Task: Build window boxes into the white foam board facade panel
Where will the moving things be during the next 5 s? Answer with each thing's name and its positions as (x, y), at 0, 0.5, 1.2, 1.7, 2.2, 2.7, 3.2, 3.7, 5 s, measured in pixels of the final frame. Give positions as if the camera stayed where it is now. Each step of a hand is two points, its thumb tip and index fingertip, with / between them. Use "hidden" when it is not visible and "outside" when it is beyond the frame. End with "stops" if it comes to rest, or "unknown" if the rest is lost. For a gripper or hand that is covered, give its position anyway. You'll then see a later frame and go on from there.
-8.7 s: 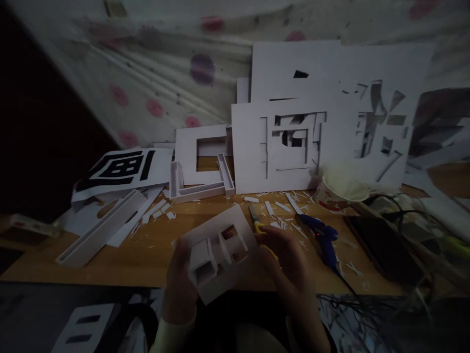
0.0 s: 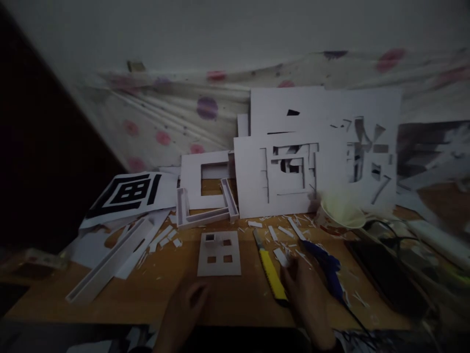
small white foam board piece: (281, 257) (285, 257) (250, 288) (239, 295) (246, 299) (259, 332) (238, 316) hidden (218, 287)
yellow utility knife: (270, 270) (270, 270) (270, 270) (266, 262) (271, 273) (279, 290) (285, 304) (258, 352) (275, 255)
left hand: (205, 286)/(211, 286) (248, 300)/(252, 297) (249, 294)/(250, 300) (242, 301)/(240, 308) (246, 306)/(245, 302) (249, 311)/outside (237, 305)/(238, 340) unknown
right hand: (285, 265)/(287, 263) (284, 267)/(286, 273) (271, 315)/(265, 328) (266, 274)/(273, 266) unknown

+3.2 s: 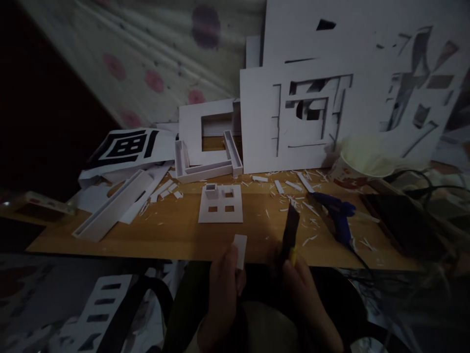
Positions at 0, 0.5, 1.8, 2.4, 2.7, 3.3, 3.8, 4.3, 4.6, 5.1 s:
small white foam board piece: (239, 251) hidden (219, 229) (227, 186) (229, 187) stops
yellow utility knife: (290, 245) (259, 281) (283, 206) (297, 217) stops
right hand: (278, 258)/(269, 253) (248, 297)/(249, 252) (285, 215)/(283, 202) (232, 192)/(224, 183) (235, 193)/(230, 192) (238, 197)/(229, 190) stops

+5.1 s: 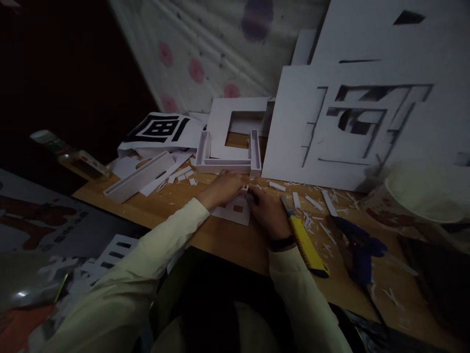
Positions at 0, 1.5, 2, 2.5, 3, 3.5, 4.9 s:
small white foam board piece: (244, 187) (277, 233) (288, 242) (286, 243) (283, 243) (281, 243) (278, 245)
blue hot glue gun: (361, 245) (406, 310) (381, 316) (378, 309) (383, 305) (393, 301) (389, 295)
left hand: (243, 191)/(240, 192) (260, 234)/(262, 235) (268, 243)/(275, 245) (266, 242)/(272, 246) (261, 243)/(269, 248) (258, 244)/(266, 248) (260, 238)/(259, 242)
right hand: (250, 198)/(244, 187) (397, 313)/(365, 283) (368, 336)/(340, 300) (355, 318)/(347, 277) (361, 305)/(348, 274) (371, 298)/(356, 278) (445, 316)/(362, 297)

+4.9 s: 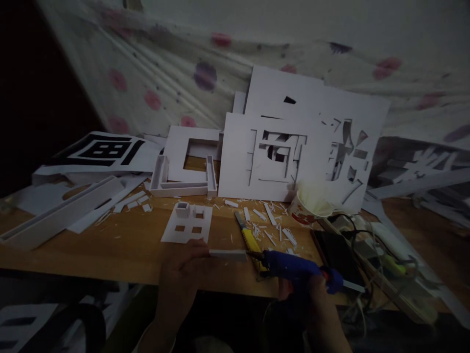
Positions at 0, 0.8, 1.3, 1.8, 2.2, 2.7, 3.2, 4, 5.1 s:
small white foam board piece: (228, 255) (217, 252) (217, 248) (223, 242) (228, 237) (230, 239) (230, 240) (233, 242) (237, 247)
blue hot glue gun: (295, 271) (291, 272) (296, 274) (295, 275) (282, 280) (280, 280) (280, 280) (295, 276) (314, 276)
left hand: (213, 251)/(213, 256) (208, 252)/(203, 250) (209, 251)/(202, 250) unknown
right hand: (315, 273)/(286, 280) (303, 274)/(281, 293) (306, 276)/(285, 295) (298, 278)/(276, 286) (275, 288)/(266, 269) (269, 283)/(265, 266) (271, 281)/(268, 265) (286, 277)/(280, 270) (308, 275)/(294, 272)

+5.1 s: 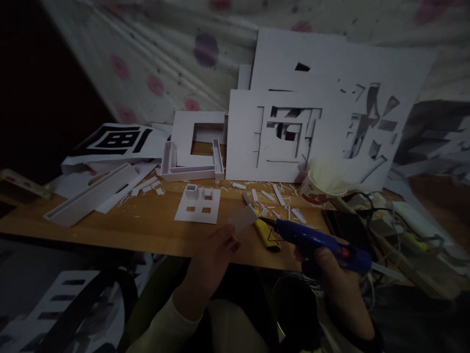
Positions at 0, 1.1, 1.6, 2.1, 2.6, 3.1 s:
small white foam board piece: (242, 220) (228, 220) (210, 219) (204, 220) (201, 182) (210, 192)
blue hot glue gun: (319, 245) (311, 217) (309, 200) (302, 199) stops
left hand: (233, 227)/(229, 231) (217, 229)/(211, 231) (204, 230)/(201, 229) (193, 225)/(194, 222) (192, 176)/(195, 180) (205, 189)/(206, 193)
right hand: (312, 243)/(300, 244) (299, 218)/(304, 224) (296, 197)/(299, 204) (297, 207)/(307, 209) (202, 241)/(200, 222) (195, 241)/(200, 223)

